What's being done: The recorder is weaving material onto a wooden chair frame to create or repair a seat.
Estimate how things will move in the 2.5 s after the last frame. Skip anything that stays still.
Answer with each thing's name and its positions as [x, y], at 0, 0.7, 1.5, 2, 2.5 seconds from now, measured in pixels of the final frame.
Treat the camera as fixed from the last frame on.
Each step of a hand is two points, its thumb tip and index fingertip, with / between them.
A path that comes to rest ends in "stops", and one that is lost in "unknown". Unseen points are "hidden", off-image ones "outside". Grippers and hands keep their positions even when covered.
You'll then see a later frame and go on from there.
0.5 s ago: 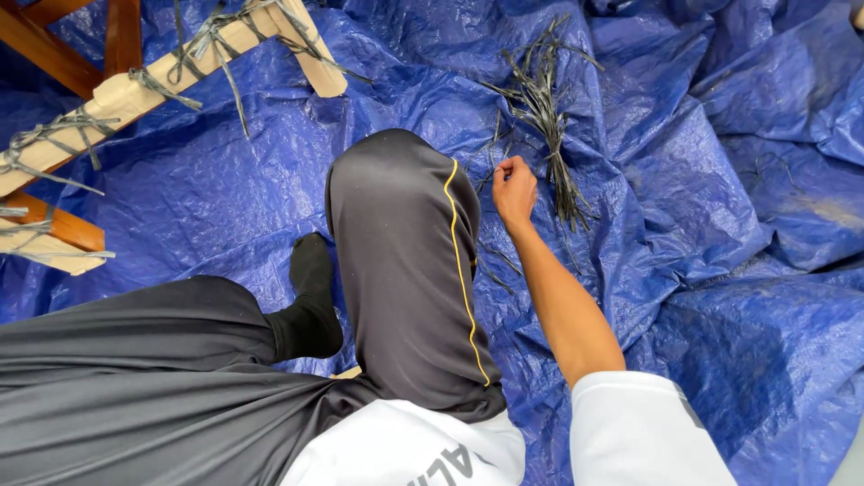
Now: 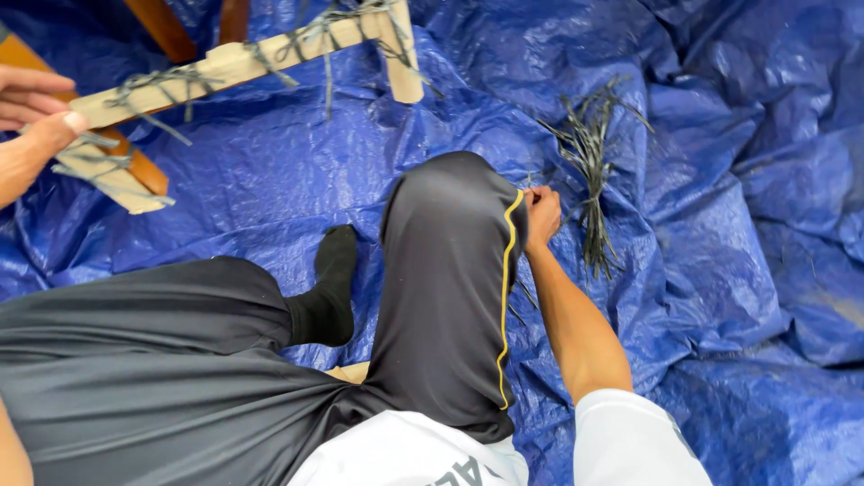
single gray plastic tying strip: [528, 185] [507, 39] [461, 64] [477, 75] [444, 75]
left hand: [72, 121]/[56, 100] [328, 112]/[335, 106] [422, 91]/[426, 81] [379, 100]/[385, 99] [410, 131]/[402, 135]
right hand: [526, 190]/[533, 194] [527, 51]/[530, 56] [459, 70]/[456, 55] [504, 76]/[511, 94] [470, 119]/[479, 121]

